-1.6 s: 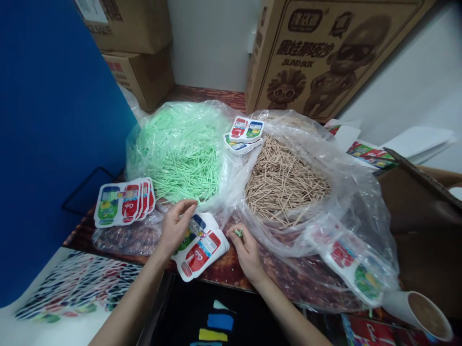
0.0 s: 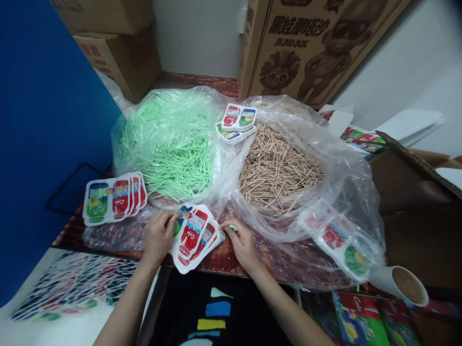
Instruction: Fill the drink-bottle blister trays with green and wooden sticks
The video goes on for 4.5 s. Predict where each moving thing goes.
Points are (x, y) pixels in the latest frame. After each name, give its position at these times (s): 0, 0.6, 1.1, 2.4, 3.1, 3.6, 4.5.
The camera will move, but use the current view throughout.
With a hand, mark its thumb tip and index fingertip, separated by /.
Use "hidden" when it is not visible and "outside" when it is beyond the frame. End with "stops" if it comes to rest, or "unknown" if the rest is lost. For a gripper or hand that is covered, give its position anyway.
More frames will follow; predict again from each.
small bunch of green sticks: (232, 228) (233, 227) (233, 228) (219, 207) hidden hidden hidden
drink-bottle printed blister pack: (187, 234) (186, 229) (187, 232) (218, 234) (224, 234) (227, 237) (240, 241)
left hand: (177, 215)/(178, 220) (169, 214)/(172, 215) (171, 219)/(173, 219) (201, 219)/(206, 219) (212, 222)/(213, 222) (222, 244)/(220, 247) (249, 237)/(243, 238)
right hand: (227, 228)/(221, 231) (227, 228)/(220, 231) (227, 228)/(220, 230) (223, 218)/(221, 195) (228, 225)/(226, 228) (242, 230)/(244, 237) (247, 224)/(255, 239)

